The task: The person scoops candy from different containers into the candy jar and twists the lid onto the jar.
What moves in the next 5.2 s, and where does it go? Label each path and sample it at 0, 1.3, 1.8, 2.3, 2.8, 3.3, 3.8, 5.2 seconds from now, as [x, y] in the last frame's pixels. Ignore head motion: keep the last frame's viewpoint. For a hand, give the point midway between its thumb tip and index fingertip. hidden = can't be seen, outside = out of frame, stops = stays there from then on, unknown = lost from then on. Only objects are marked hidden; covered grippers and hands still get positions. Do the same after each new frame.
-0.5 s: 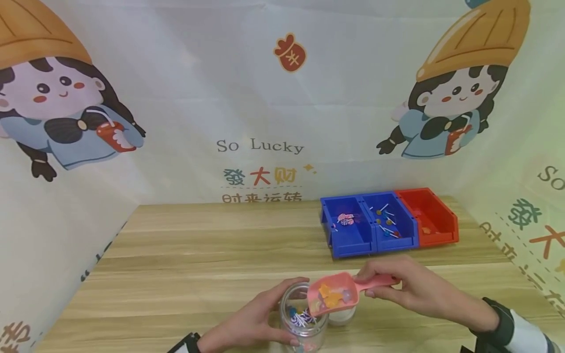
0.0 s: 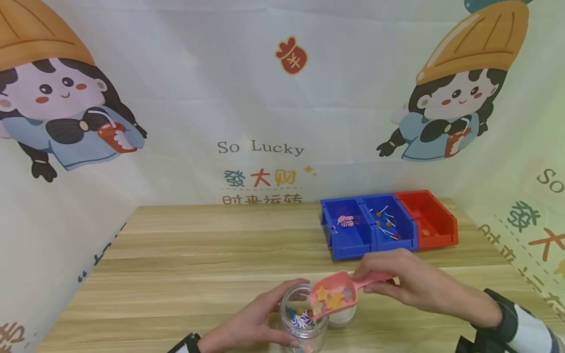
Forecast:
pink plastic scoop: [344, 291] [336, 289] [336, 288] [346, 263] [362, 228] [352, 229] [349, 235] [351, 240]
left hand: [298, 299] [298, 301] [294, 290] [294, 235] [305, 216] [319, 213] [320, 216] [292, 275]
right hand: [346, 281] [336, 282] [336, 282] [349, 256] [361, 231] [350, 234] [343, 240] [313, 300]

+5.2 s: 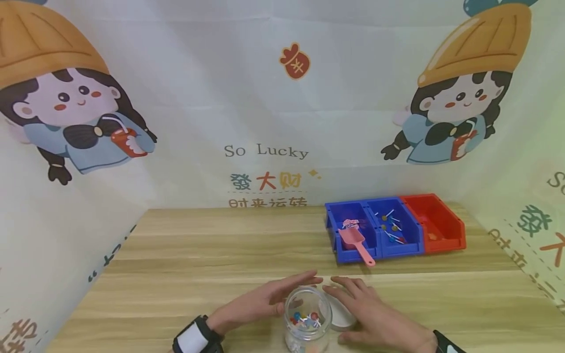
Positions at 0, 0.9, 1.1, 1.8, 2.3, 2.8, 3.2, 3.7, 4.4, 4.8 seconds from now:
clear candy jar: [307, 322] [309, 323] [313, 328] [321, 340] [318, 327] [316, 328] [316, 334] [316, 326] [313, 334] [314, 323]
white jar lid: [340, 310] [355, 293] [344, 305] [330, 332] [333, 319] [331, 323] [330, 331] [331, 319] [327, 328] [329, 314]
left hand: [296, 275] [305, 304] [310, 307] [319, 321] [329, 308] [327, 309] [322, 321] [329, 308] [324, 313] [325, 305]
right hand: [317, 302] [329, 288] [324, 300] [307, 333] [307, 312] [302, 331] [308, 342] [298, 310] [297, 327] [297, 308]

